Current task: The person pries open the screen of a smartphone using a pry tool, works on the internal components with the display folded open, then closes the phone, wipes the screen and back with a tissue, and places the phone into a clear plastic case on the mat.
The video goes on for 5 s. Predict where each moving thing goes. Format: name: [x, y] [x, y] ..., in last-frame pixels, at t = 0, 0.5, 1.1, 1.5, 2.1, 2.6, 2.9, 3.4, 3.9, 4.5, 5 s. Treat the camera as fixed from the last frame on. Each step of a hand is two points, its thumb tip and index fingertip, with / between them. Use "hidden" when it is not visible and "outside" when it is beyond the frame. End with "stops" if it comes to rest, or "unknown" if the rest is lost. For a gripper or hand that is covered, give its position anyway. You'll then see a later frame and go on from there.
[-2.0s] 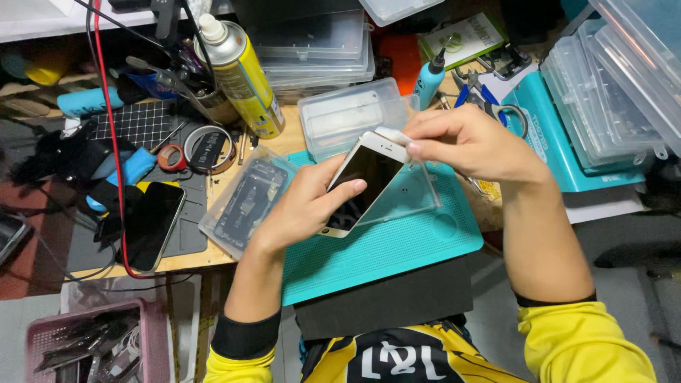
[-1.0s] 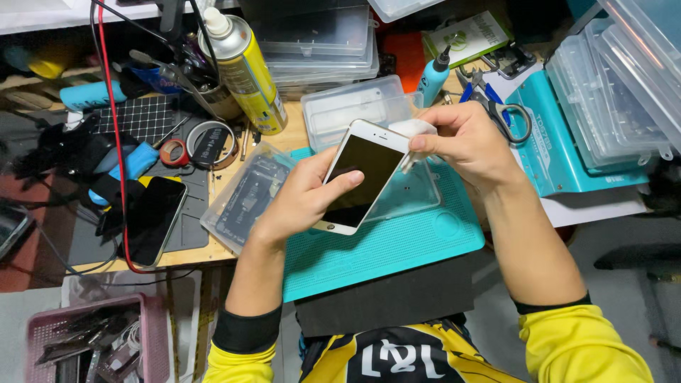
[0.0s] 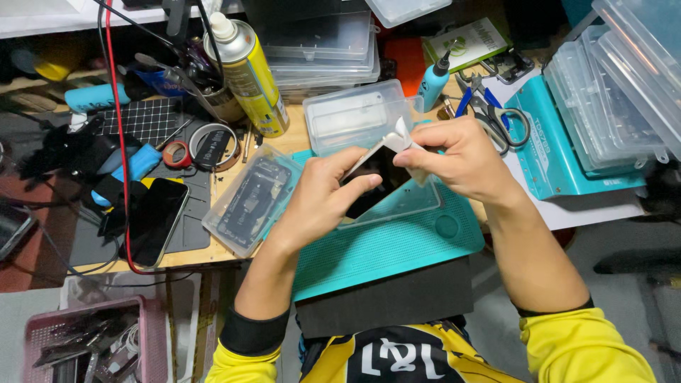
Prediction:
gold and white iPhone: [375, 179] [391, 201] [373, 195] [361, 172] [296, 169] [307, 174] [349, 162] [389, 113] [392, 169] [386, 185] [389, 182]
white tissue: [403, 138] [401, 166] [368, 149] [399, 140] [344, 167] [333, 153] [401, 165] [467, 150] [458, 172] [447, 179] [450, 177]
left hand: [376, 179]/[377, 167] [392, 200]/[395, 184] [372, 192]/[373, 175] [359, 165]/[361, 148] [272, 152]/[273, 133] [266, 152]/[295, 110] [310, 142]/[342, 127] [362, 114]/[376, 105] [289, 151]/[291, 133] [316, 170]/[316, 159] [321, 200]/[319, 201]
right hand: [400, 160]/[409, 165] [390, 154]/[393, 125] [382, 157]/[379, 152] [389, 128]/[382, 134] [339, 202]/[345, 184] [343, 192]/[338, 151] [396, 175]/[386, 178] [471, 141]/[456, 131] [440, 166]/[440, 173] [428, 179]/[430, 185] [431, 177]/[434, 183]

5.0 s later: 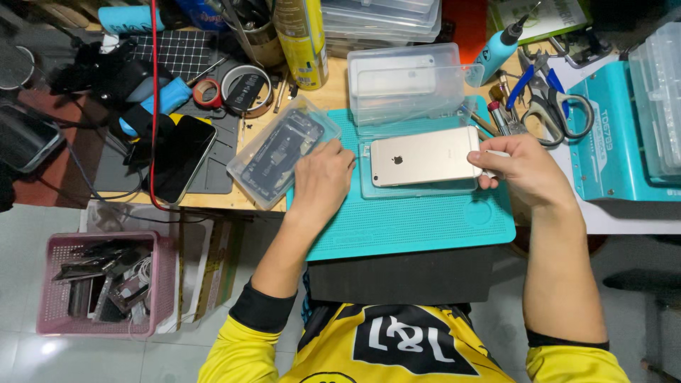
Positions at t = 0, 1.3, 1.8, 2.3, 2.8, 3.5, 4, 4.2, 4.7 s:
gold and white iPhone: [425, 156] [471, 115] [468, 119] [450, 131] [466, 123] [461, 131] [417, 157] [418, 160] [413, 163]
white tissue: [494, 161] [541, 152] [540, 156] [519, 159] [537, 157] [532, 160] [486, 159] [495, 149] [522, 122]
left hand: [352, 164]/[349, 164] [374, 157]/[387, 141] [382, 147]/[379, 149] [341, 92]/[328, 96] [373, 148]/[369, 151] [334, 80]/[323, 86] [367, 134]/[350, 93] [374, 151]/[366, 116] [388, 147]/[381, 104]
right hand: [473, 158]/[474, 165] [531, 125]/[524, 130] [528, 128]/[518, 131] [506, 137]/[500, 140] [527, 129]/[516, 131] [521, 135]/[513, 142] [465, 155]/[465, 163] [462, 159]/[468, 165] [526, 118]/[536, 108]

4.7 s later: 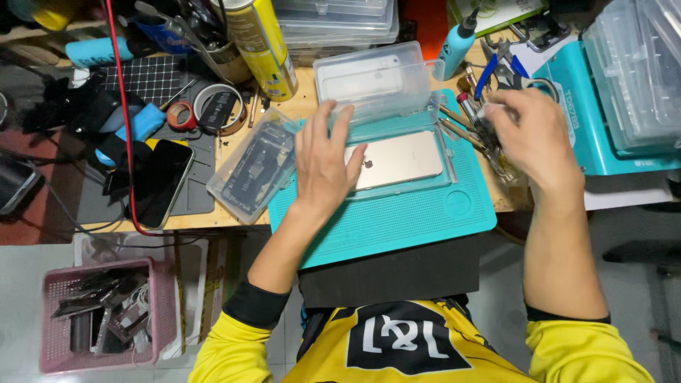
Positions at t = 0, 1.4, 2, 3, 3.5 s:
gold and white iPhone: [394, 161] [394, 161] [394, 161] [362, 153] [269, 137]
clear plastic hinged case: [394, 161] [397, 160] [379, 166] [357, 154] [261, 138]
left hand: [360, 149]/[346, 108] [397, 200]/[378, 179] [373, 191]/[348, 161] [280, 173]/[239, 119] [290, 157]/[277, 131]
right hand: [490, 106]/[499, 96] [419, 182]/[441, 170] [407, 199]/[409, 160] [384, 187]/[370, 146] [327, 146]/[319, 114]

